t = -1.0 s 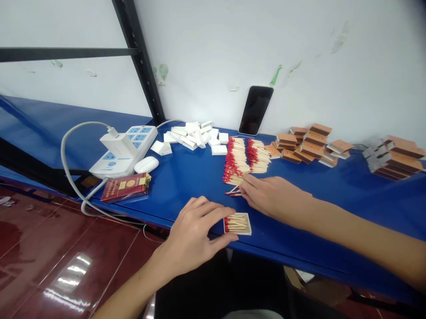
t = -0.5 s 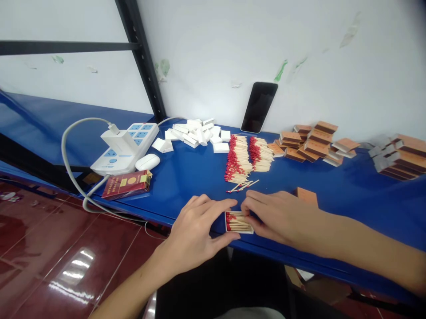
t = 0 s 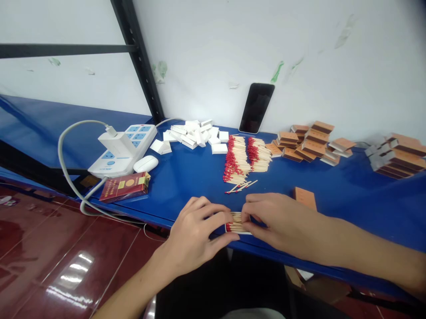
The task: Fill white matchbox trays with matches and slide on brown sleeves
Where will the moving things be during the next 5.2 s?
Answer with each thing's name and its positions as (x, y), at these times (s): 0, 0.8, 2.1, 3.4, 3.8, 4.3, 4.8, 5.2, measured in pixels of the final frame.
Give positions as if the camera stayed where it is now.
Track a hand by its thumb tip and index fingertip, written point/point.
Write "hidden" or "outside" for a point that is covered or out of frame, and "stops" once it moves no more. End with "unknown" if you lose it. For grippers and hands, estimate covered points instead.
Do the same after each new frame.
left hand: (238, 236)/(235, 224) (238, 236)/(236, 219) (240, 236)/(227, 229) (239, 234)/(234, 208) (237, 235)/(238, 225) stops
right hand: (243, 224)/(250, 233) (259, 185)/(259, 189) (247, 218)/(253, 226) (251, 202)/(253, 206) (247, 202)/(246, 206) (240, 186)/(242, 191) (246, 222)/(249, 231) (244, 192)/(243, 195)

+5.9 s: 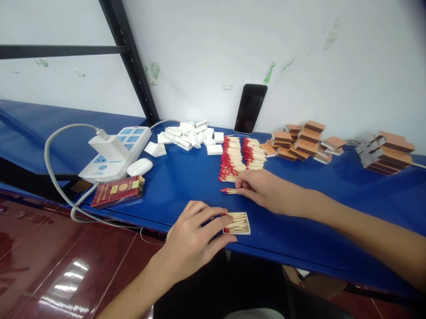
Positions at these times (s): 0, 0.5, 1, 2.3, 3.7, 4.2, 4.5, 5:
brown matchbox sleeve: (300, 194) (300, 194) (300, 194) (300, 194) (275, 224) (408, 147) (414, 146) (416, 148)
small bunch of red-tipped matches: (230, 191) (232, 188) (237, 211) hidden hidden hidden hidden hidden
left hand: (234, 236)/(233, 223) (234, 236)/(233, 223) (234, 238)/(230, 217) (229, 230)/(234, 218) (249, 232)/(256, 199) (185, 158)/(186, 148) (186, 150)/(186, 139) (192, 139)/(194, 133)
right hand: (239, 189)/(245, 194) (241, 189)/(245, 193) (243, 212)/(250, 215) (267, 205)/(258, 201) (279, 231)/(266, 209) (408, 155)/(401, 152) (399, 155)/(399, 143) (319, 152)/(305, 143)

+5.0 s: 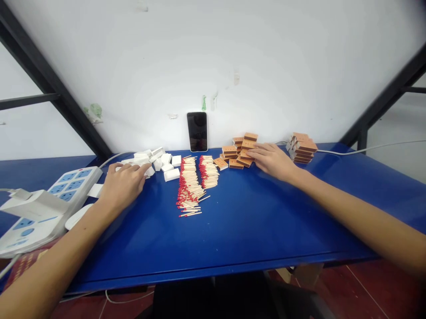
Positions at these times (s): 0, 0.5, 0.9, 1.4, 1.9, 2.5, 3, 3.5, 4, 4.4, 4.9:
white matchbox tray: hidden hidden (127, 188) (107, 193) (185, 238) (186, 240) (192, 241) (190, 242) (189, 239) (192, 240) (192, 242)
brown matchbox sleeve: (248, 154) (254, 205) (249, 203) stops
small bunch of red-tipped matches: hidden (190, 213) (190, 213) (189, 222) (201, 220) (186, 238) (193, 248) hidden hidden hidden hidden
left hand: (145, 172)/(148, 165) (120, 177)/(125, 164) (135, 196)/(131, 198) (120, 190)/(122, 198) (176, 241)/(182, 227) (184, 254)/(187, 228) (188, 254)/(186, 231) (188, 254)/(184, 236) (183, 251)/(181, 237) (186, 253)/(183, 237) (187, 255)/(184, 237)
right hand: (257, 160)/(246, 154) (269, 208)/(253, 199) (204, 219)/(204, 217) (201, 219)/(204, 223) (213, 216)/(217, 221) (199, 220)/(200, 221) (203, 216)/(206, 221) (195, 231)/(201, 234) (197, 221)/(201, 226) (200, 213)/(204, 214) (199, 204)/(203, 208)

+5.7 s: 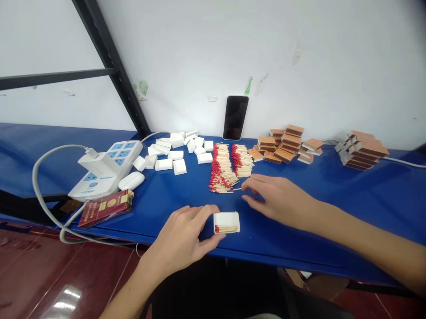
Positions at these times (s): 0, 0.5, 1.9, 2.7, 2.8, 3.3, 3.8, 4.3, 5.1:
right hand: (247, 198)/(246, 198) (244, 190)/(246, 194) (240, 204)/(245, 206) (225, 190)/(228, 195) (225, 188)/(227, 193) (231, 224)/(234, 226) (228, 224)/(231, 227) (231, 227)/(230, 232) (239, 189)/(244, 191)

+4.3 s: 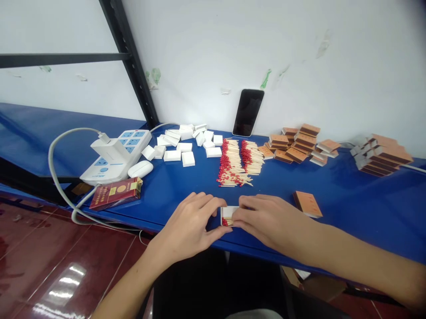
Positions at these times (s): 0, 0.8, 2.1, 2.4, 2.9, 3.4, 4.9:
white matchbox tray: (230, 216) (234, 218) (236, 225) (235, 223) (233, 222) (234, 223) (236, 228)
small bunch of red-tipped matches: hidden (244, 182) (246, 212) (242, 218) hidden hidden hidden
left hand: (229, 228)/(225, 211) (232, 229)/(225, 211) (231, 237)/(228, 216) (230, 236)/(226, 216) (232, 233)/(225, 215) (232, 233)/(224, 216) (233, 242)/(227, 220)
right hand: (239, 221)/(237, 226) (248, 185)/(252, 187) (257, 207)/(256, 213) (254, 218)/(252, 221) (241, 219)/(243, 224) (242, 212)/(241, 218) (251, 192)/(252, 197)

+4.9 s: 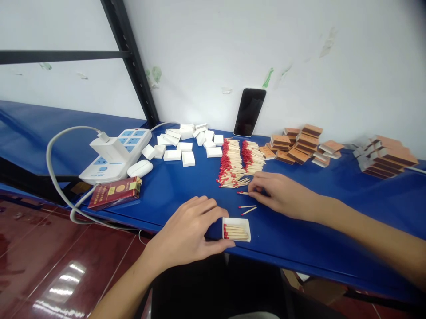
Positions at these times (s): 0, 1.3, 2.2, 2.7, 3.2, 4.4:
small bunch of red-tipped matches: (244, 193) (247, 204) (231, 221) hidden hidden hidden
right hand: (252, 193)/(253, 198) (249, 209)/(250, 205) (244, 226)/(245, 231) (249, 193)/(245, 195) (234, 189)/(233, 191) (248, 208)/(254, 212)

